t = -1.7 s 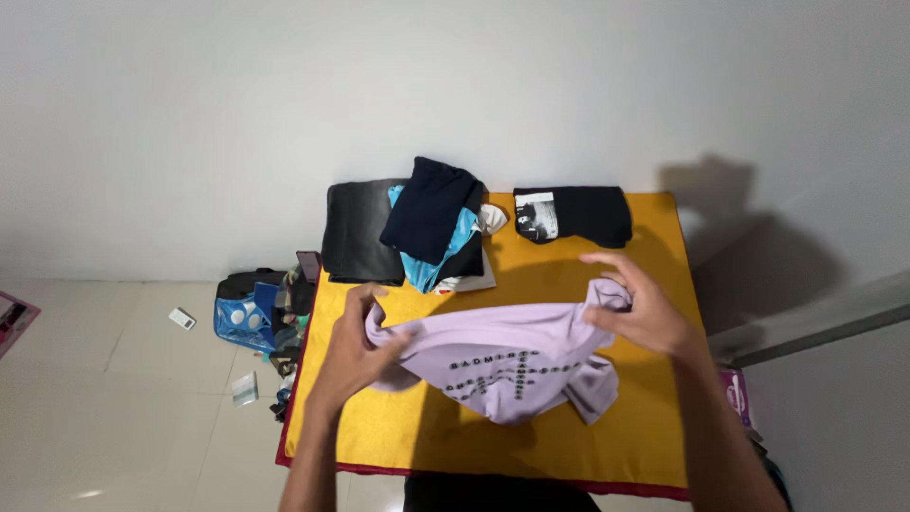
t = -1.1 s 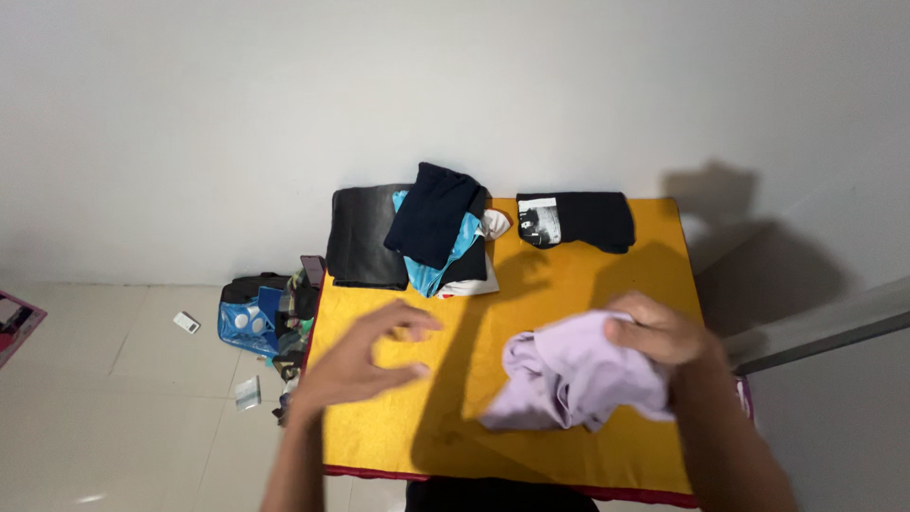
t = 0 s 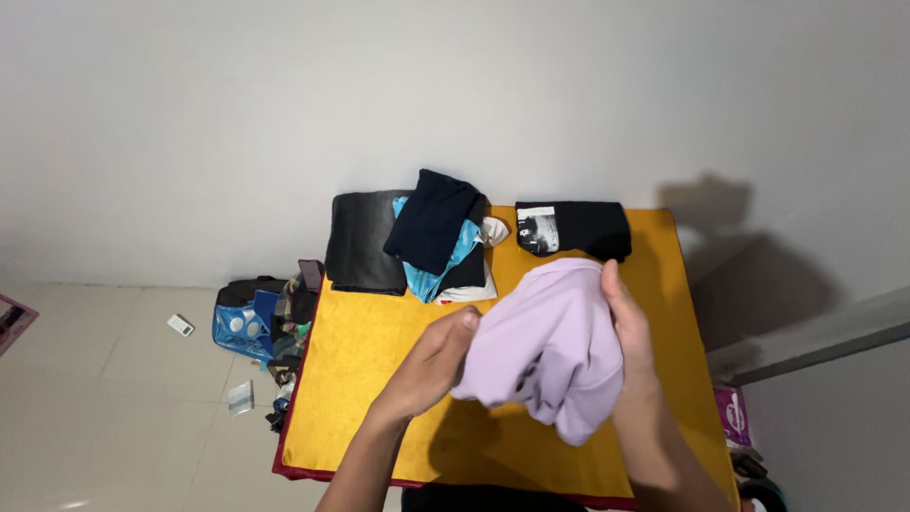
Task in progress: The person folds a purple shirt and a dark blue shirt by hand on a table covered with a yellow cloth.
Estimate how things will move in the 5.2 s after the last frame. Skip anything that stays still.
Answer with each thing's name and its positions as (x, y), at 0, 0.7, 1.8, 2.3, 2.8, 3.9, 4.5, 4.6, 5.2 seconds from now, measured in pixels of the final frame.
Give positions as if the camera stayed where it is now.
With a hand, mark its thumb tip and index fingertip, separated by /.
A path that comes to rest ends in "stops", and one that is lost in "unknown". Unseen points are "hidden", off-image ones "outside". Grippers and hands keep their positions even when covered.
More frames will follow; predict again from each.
light purple T-shirt: (552, 346) (548, 352) (515, 367) (499, 376) (483, 387) (429, 422) (450, 393) (449, 393) (429, 385)
left hand: (471, 313)/(480, 347) (507, 377)/(526, 371) (507, 363)/(511, 364) (490, 378)/(491, 369) (469, 389)/(479, 383) (403, 431)/(423, 419) (409, 418)/(436, 388) (420, 445)/(434, 421) (422, 395)/(431, 382)
right hand: (615, 264)/(553, 273) (602, 258)/(559, 271) (531, 396)/(508, 357) (522, 387)/(507, 359) (519, 393)/(506, 351) (472, 421)/(463, 366) (522, 340)/(505, 320) (505, 319)/(471, 321) (476, 332)/(463, 308)

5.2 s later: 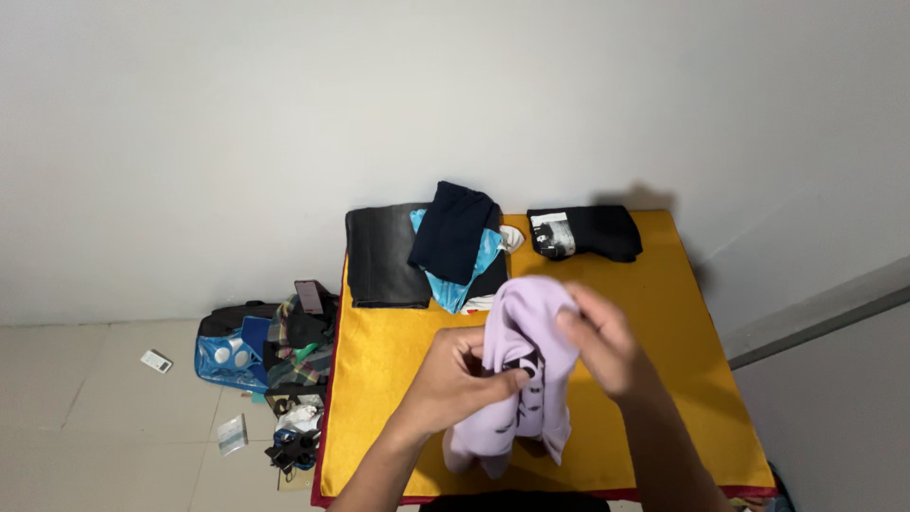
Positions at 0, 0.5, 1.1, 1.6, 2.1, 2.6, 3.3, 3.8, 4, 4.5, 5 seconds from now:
light purple T-shirt: (520, 370) (520, 385) (514, 385) (518, 381) (517, 386) (501, 383) (526, 378) (553, 371) (554, 369) (565, 347) (511, 296)
left hand: (524, 378)/(528, 365) (510, 359)/(510, 350) (514, 377)/(520, 352) (520, 381)/(521, 352) (512, 379)/(520, 357) (507, 357)/(505, 333) (501, 378)/(495, 354) (458, 385)/(478, 354) (503, 384)/(520, 341) (462, 359)/(468, 348) (318, 275)/(315, 278)
right hand: (559, 316)/(536, 297) (538, 363)/(523, 340) (544, 379)/(531, 378) (545, 375)/(525, 359) (539, 382)/(516, 342) (526, 368)/(533, 358) (569, 334)/(567, 314) (631, 317)/(631, 294) (625, 316)/(628, 298) (700, 245)/(706, 232) (717, 196)/(722, 206)

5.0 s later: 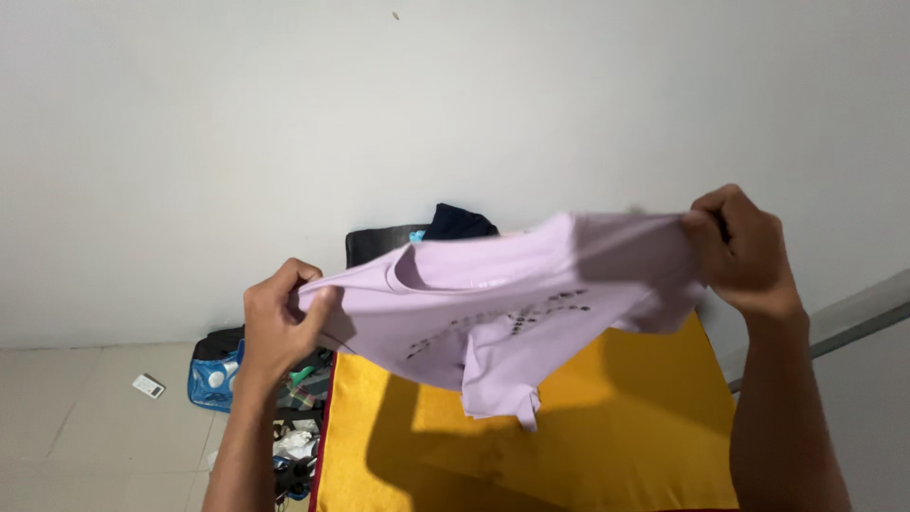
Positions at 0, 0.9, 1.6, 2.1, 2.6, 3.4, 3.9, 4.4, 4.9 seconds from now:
light purple T-shirt: (505, 306) (616, 437) (513, 372) (483, 387) (475, 393) (481, 398) (503, 390) stops
left hand: (319, 284)/(316, 288) (217, 415)/(213, 409) (304, 279)/(293, 298) (464, 317)/(465, 318) (469, 331)/(464, 316) (477, 331)/(474, 294) (447, 346)/(450, 329) (417, 310)/(415, 295) (428, 367)/(433, 369)
right hand: (695, 212)/(700, 222) (759, 241)/(747, 244) (643, 198)/(651, 200) (487, 317)/(484, 313) (478, 327)/(479, 317) (489, 328)/(486, 322) (538, 303)/(531, 299) (553, 292)/(547, 293) (564, 279)/(560, 283)

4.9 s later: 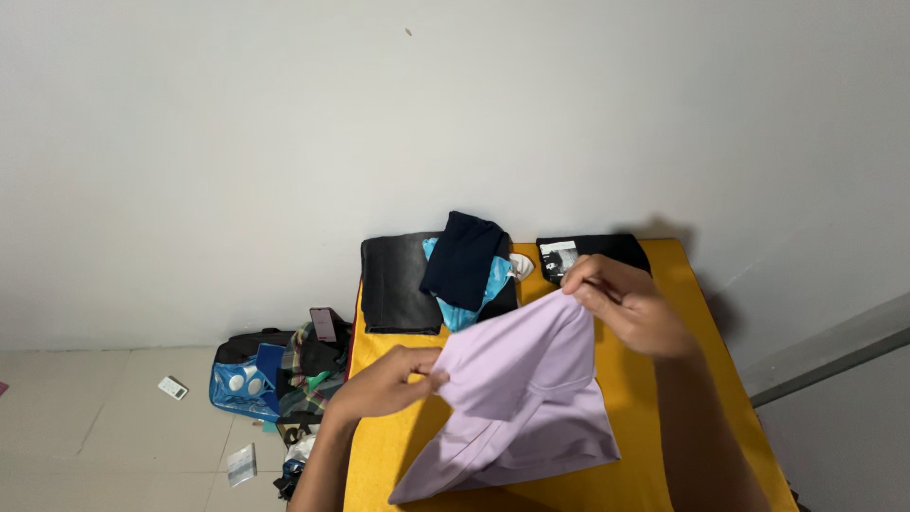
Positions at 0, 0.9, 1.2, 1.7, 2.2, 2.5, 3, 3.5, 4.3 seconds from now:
light purple T-shirt: (519, 398) (516, 415) (513, 409) (510, 399) (490, 366) (472, 351) (459, 364) (463, 388) (448, 406)
left hand: (441, 376)/(447, 378) (529, 353)/(526, 320) (505, 360)/(498, 346) (499, 314)/(484, 310) (470, 254)/(462, 243) (463, 232)/(455, 218) (460, 257)/(450, 247) (418, 336)/(424, 313) (385, 390)/(397, 371)
right hand: (577, 290)/(574, 294) (537, 322)/(532, 323) (547, 317)/(541, 320) (541, 306)/(532, 310) (519, 347)/(538, 292) (540, 357)/(555, 339) (505, 342)/(501, 332) (524, 361)/(515, 335) (479, 377)/(460, 354)

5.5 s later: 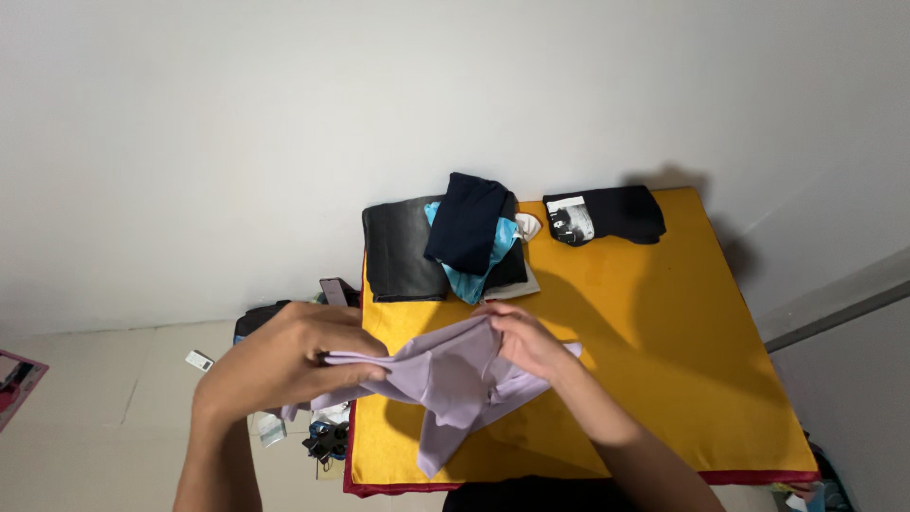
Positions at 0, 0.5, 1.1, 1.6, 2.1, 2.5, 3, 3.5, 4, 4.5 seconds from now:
light purple T-shirt: (452, 381) (459, 334) (470, 280) (440, 226) (705, 370) (497, 352) (496, 395) (494, 392) (490, 390) (472, 377)
left hand: (381, 380)/(387, 359) (361, 298)/(355, 287) (283, 219)/(298, 210) (247, 191)/(244, 172) (520, 465)/(513, 439) (405, 392)/(403, 390) (428, 373)/(393, 339) (415, 343)/(420, 334) (388, 345)/(391, 339) (356, 320)/(359, 313)
right hand: (491, 321)/(476, 313) (552, 268)/(547, 251) (602, 175)/(599, 175) (672, 130)/(670, 110) (714, 155)/(736, 99) (485, 271)/(467, 262) (437, 338)/(419, 329) (507, 348)/(494, 316) (547, 381)/(546, 362) (609, 397)/(609, 379)

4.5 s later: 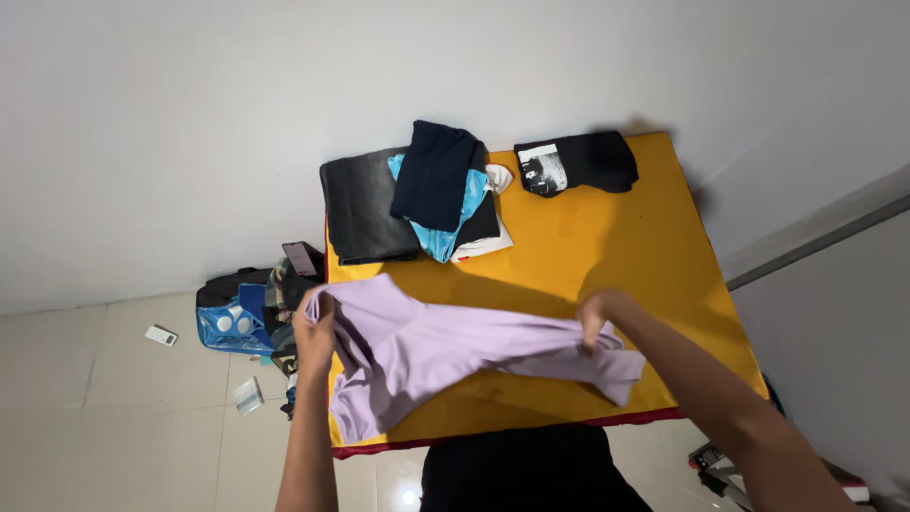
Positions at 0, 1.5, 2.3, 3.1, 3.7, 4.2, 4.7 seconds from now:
light purple T-shirt: (455, 348) (449, 303) (449, 304) (453, 304) (454, 327) (481, 304) (485, 325)
left hand: (330, 298)/(333, 291) (325, 375)/(328, 360) (319, 372)/(323, 356) (325, 379)/(330, 360) (222, 321)/(218, 308) (330, 410)/(339, 392) (407, 431)/(410, 418)
right hand: (590, 358)/(590, 340) (599, 316)/(608, 336) (590, 344)/(601, 352) (585, 345)/(601, 347) (731, 254)/(723, 245) (687, 304)/(680, 301) (647, 345)/(642, 342)

